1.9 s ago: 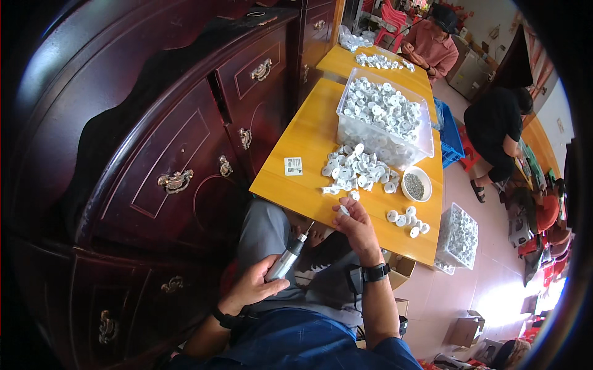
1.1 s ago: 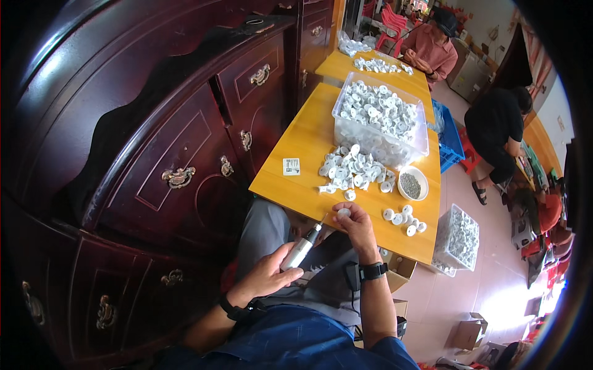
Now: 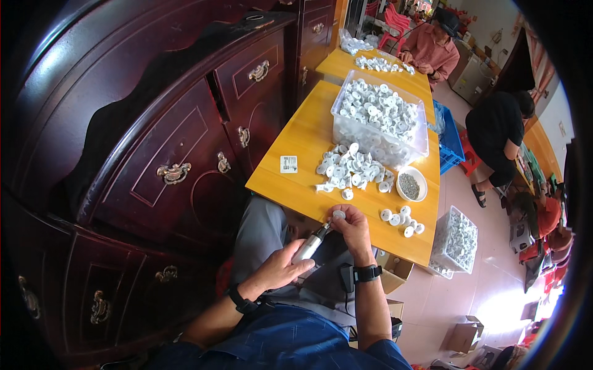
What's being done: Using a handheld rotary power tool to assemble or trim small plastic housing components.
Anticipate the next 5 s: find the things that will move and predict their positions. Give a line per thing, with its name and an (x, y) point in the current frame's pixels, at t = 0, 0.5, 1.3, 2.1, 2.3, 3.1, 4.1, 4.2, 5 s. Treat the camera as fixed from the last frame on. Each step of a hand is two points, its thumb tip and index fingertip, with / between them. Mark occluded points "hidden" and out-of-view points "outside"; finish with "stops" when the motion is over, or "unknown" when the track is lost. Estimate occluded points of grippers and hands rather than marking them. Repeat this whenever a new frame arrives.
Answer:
silver electric screwdriver: (309, 248) (308, 248) (309, 246) (292, 244) (286, 242) (276, 242) stops
left hand: (314, 262)/(309, 245) (312, 260)/(310, 245) (310, 252)/(314, 249) (296, 258)/(296, 251) (287, 258)/(290, 245) (276, 261)/(283, 245) (278, 264)/(286, 239) stops
right hand: (334, 215)/(332, 210) (333, 218)/(332, 212) (334, 217)/(332, 213) (393, 203)/(393, 199) (406, 183)/(408, 181) (405, 181)/(407, 180) (313, 206)/(312, 203) (313, 207)/(311, 204) (312, 210)/(310, 207)

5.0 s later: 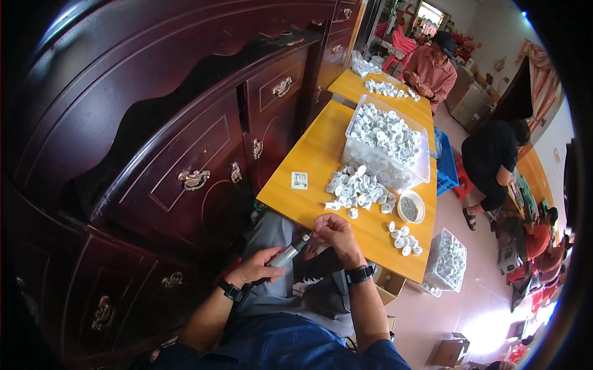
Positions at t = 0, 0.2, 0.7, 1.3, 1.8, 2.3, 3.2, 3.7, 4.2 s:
white round plastic housing: (353, 213) (353, 213) (353, 216) (336, 221) (325, 224) (325, 225) (324, 226) (324, 226) hidden
right hand: (318, 226)/(316, 223) (321, 223)/(321, 217) (349, 215)/(352, 208) (335, 221)/(335, 215) (323, 226)/(323, 222) (324, 225)/(324, 221) (323, 228)/(323, 223) (322, 227)/(322, 223) (360, 226)/(359, 224)

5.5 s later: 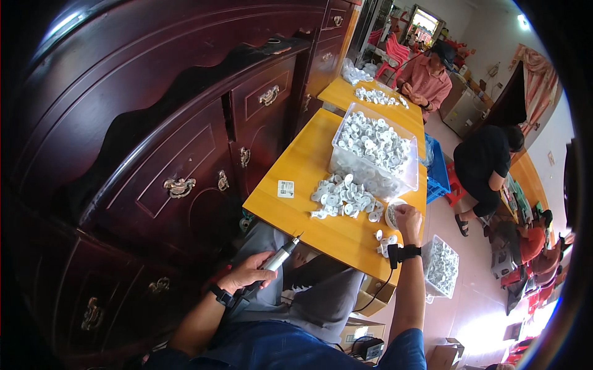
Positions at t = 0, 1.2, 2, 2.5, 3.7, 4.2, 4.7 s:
white round plastic housing: (319, 215) (319, 215) (319, 215) (319, 215) (317, 207) (331, 210) (333, 222)
right hand: (398, 210)/(397, 208) (311, 229)/(309, 229) (307, 230)/(306, 229) (308, 231)/(307, 229) (315, 207)/(321, 200) (333, 212)/(332, 207) (328, 223)/(330, 218)

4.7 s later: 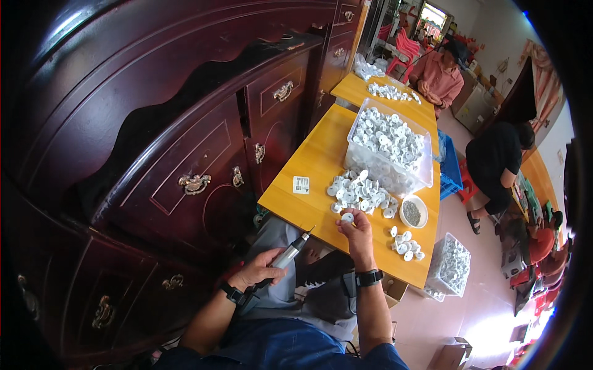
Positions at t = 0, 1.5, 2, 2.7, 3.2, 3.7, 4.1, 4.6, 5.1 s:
white round plastic housing: (347, 218) (324, 228) (323, 229) (322, 231) (322, 232) hidden hidden hidden hidden
handful of white plastic housings: hidden hidden hidden hidden hidden (344, 200) (345, 194) (336, 203) (338, 217)
right hand: (343, 219)/(345, 214) (323, 231)/(323, 223) (322, 233)/(322, 224) (320, 234)/(320, 226) (321, 234)/(321, 227) (369, 236)/(367, 232) (334, 203)/(341, 185) (324, 217)/(326, 207) (396, 198)/(397, 194)

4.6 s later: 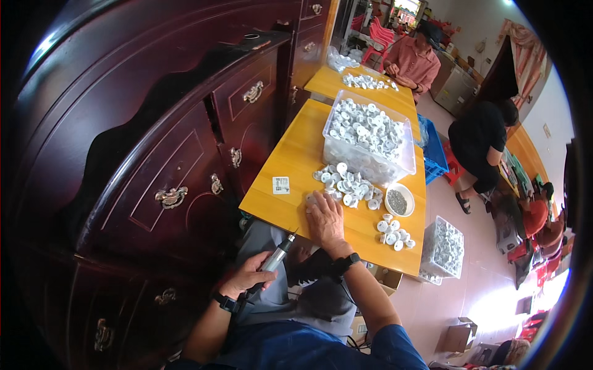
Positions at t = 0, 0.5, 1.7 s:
handful of white plastic housings: (320, 200) (322, 214) (322, 214)
right hand: (309, 215)/(309, 205) (380, 189)/(381, 185) (400, 193)/(401, 192)

